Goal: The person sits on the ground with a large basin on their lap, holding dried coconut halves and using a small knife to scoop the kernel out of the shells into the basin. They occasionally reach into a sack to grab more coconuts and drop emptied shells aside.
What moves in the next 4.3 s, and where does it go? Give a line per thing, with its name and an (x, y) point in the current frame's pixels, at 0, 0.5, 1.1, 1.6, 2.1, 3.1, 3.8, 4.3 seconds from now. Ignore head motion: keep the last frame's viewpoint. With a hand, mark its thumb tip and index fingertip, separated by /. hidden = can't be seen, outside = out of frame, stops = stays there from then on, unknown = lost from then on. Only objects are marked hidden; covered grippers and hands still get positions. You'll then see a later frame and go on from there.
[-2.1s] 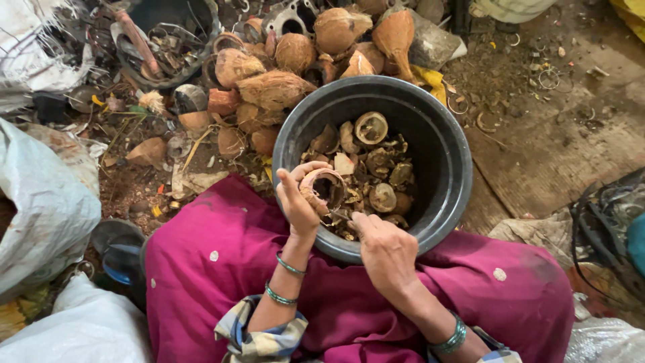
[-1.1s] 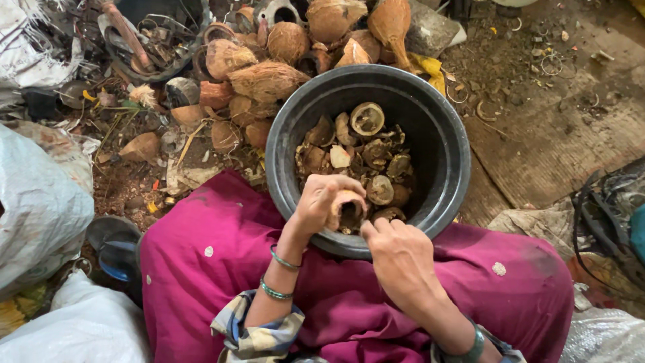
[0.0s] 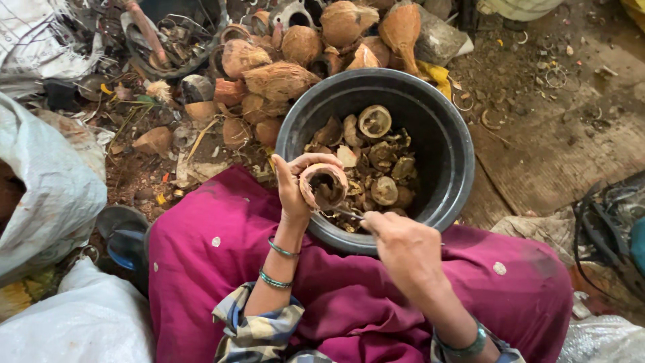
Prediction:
husked coconut shell with open end: (324, 186) (347, 177) (374, 193) (402, 177) (398, 179) (393, 182) stops
small metal knife with bent tip: (348, 213) (383, 186) (399, 170) (435, 142) (432, 143) (428, 148) stops
left hand: (271, 156)/(333, 163) (355, 165)/(349, 163) (376, 181)/(364, 144) (205, 158)/(199, 158) (242, 174)/(239, 171) (289, 213)/(289, 216) (286, 199)/(285, 199) (166, 181)/(166, 181)
right hand: (372, 228)/(368, 223) (404, 204)/(409, 208) (393, 194)/(391, 184) (425, 180)/(419, 180) (423, 181)/(417, 183) (416, 181)/(409, 188) (416, 182)/(411, 181) (413, 179)/(407, 182)

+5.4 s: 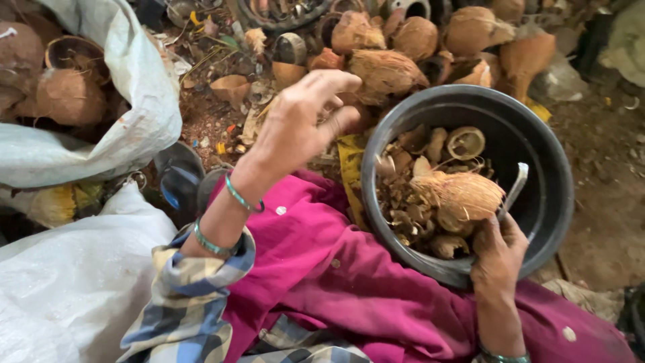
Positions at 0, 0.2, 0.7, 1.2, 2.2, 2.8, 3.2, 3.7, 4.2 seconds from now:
husked coconut shell with open end: (462, 194) (454, 194) (451, 201) (449, 201) (450, 196) (445, 195) (476, 190) (469, 201) (466, 187)
small metal knife with bent tip: (514, 190) (508, 189) (504, 192) (503, 192) (501, 190) (495, 189) (527, 188) (506, 192) (540, 189)
left hand: (346, 116)/(346, 87) (315, 104)/(316, 100) (298, 127)/(298, 125) (287, 125)/(286, 125) (291, 113)/(293, 109) (347, 125)/(347, 117) (458, 139)/(467, 135) (418, 152)/(436, 152) (426, 184)/(432, 188)
right hand: (491, 213)/(484, 213) (485, 213)/(476, 207) (483, 215)/(474, 215) (482, 216)/(473, 212) (479, 211)/(470, 212) (475, 209)/(466, 204) (503, 204)/(492, 202) (495, 212)/(502, 202) (515, 212)/(505, 203)

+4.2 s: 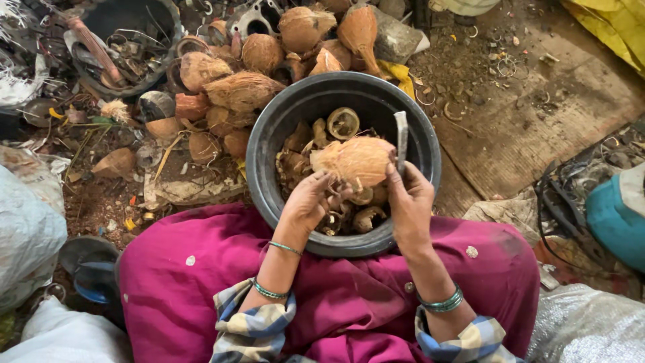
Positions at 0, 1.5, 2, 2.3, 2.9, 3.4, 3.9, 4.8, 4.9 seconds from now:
husked coconut shell with open end: (356, 161) (313, 206) (325, 221) (328, 226) (319, 206) (327, 205) (334, 210) (318, 200) (321, 204)
small metal knife with bent tip: (401, 139) (350, 196) (356, 233) (359, 255) (347, 234) (350, 228) (344, 230) (356, 214) (351, 229)
left hand: (331, 172)/(338, 173) (258, 169)/(331, 183) (283, 176)/(352, 210) (295, 175)/(357, 216) (265, 164)/(335, 183) (287, 159)/(344, 181) (311, 188)/(349, 195) (274, 198)/(326, 183) (271, 198)/(330, 187)
right hand: (391, 167)/(383, 163) (380, 211)/(370, 195) (396, 267)/(378, 245) (382, 269)/(375, 256) (361, 237)/(358, 226) (372, 228)/(367, 222) (372, 235)/(370, 234) (381, 225)/(384, 220) (381, 240)/(378, 233)

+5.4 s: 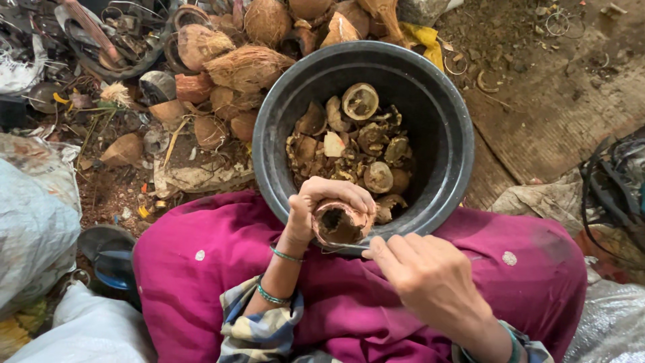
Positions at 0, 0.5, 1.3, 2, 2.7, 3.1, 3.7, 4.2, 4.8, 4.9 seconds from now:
husked coconut shell with open end: (341, 222) (334, 204) (340, 207) (348, 205) (334, 199) (350, 216) (354, 204) (345, 213) stops
small metal knife with bent tip: (351, 247) (339, 228) (355, 229) (360, 230) (374, 210) (374, 247) (378, 239) (382, 232) (361, 240) (362, 240)
left hand: (286, 203)/(359, 213) (280, 182)/(349, 180) (304, 165)/(361, 189) (346, 185)/(360, 184) (297, 188)/(344, 173) (340, 231)/(368, 204) (346, 187)/(360, 180) (323, 207)/(359, 194) (368, 222)/(370, 212) (369, 212)/(366, 205)
right hand: (384, 259)/(381, 244) (356, 240)/(361, 240) (377, 238)/(381, 235) (389, 233)/(391, 236) (391, 221)/(409, 224) (395, 257)/(403, 255) (372, 236)/(371, 232) (412, 243)/(398, 232) (382, 259)/(384, 256) (376, 255)/(375, 240)

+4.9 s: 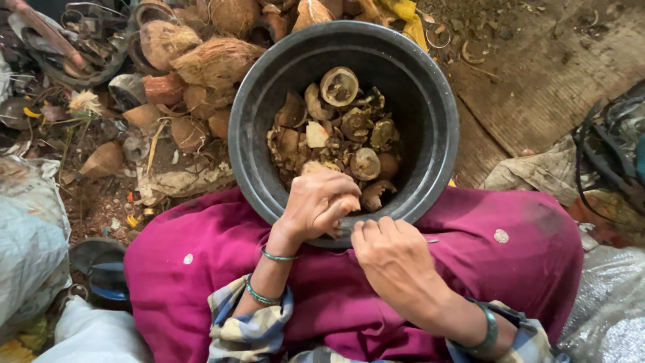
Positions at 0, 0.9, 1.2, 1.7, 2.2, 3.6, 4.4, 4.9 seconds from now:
husked coconut shell with open end: (336, 202) (325, 204) (340, 216) (328, 183) (304, 183) (331, 192) (323, 207) (329, 199)
small metal knife with bent tip: (352, 231) (365, 227) (354, 243) (342, 204) (364, 184) (344, 216) (355, 232) (335, 217)
left hand: (355, 202)/(353, 194) (295, 202)/(338, 179) (327, 214)/(358, 203) (322, 176)/(333, 160) (245, 165)/(305, 151) (326, 164)/(339, 169) (279, 193)/(338, 184) (312, 171)/(342, 174)
right hand: (367, 245)/(365, 229) (398, 235)/(392, 233) (382, 256)/(380, 248) (361, 212)/(360, 212) (391, 198)/(393, 199) (367, 224)/(362, 220) (386, 239)/(381, 236) (356, 234)/(354, 225)

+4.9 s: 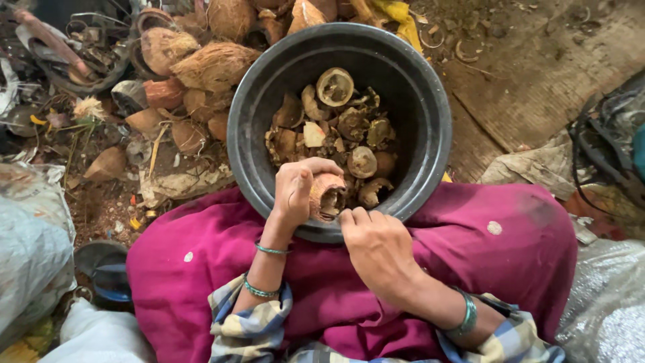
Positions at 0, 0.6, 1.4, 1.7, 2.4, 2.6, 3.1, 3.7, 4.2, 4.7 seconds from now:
husked coconut shell with open end: (326, 196) (296, 179) (311, 184) (329, 179) (301, 183) (304, 183) (312, 177) (315, 189) (317, 175) (302, 175)
small metal knife with bent tip: (333, 214) (341, 192) (352, 198) (363, 209) (340, 171) (318, 179) (339, 173) (334, 174) (360, 155) (351, 195)
left hand: (308, 168)/(338, 171) (330, 151)/(319, 159) (270, 176)/(315, 152) (361, 203)/(351, 174) (237, 176)/(297, 149) (252, 192)/(298, 151) (292, 170)/(308, 146) (285, 203)/(315, 157) (275, 140)/(319, 132) (266, 145)/(294, 135)
right hand: (353, 230)/(351, 222) (361, 203)/(360, 202) (375, 208)/(379, 205) (373, 208)/(374, 214) (362, 191)/(356, 179) (337, 200)/(330, 180) (337, 201)/(344, 176) (333, 204)/(346, 170) (348, 188)/(356, 162) (383, 208)/(370, 191)

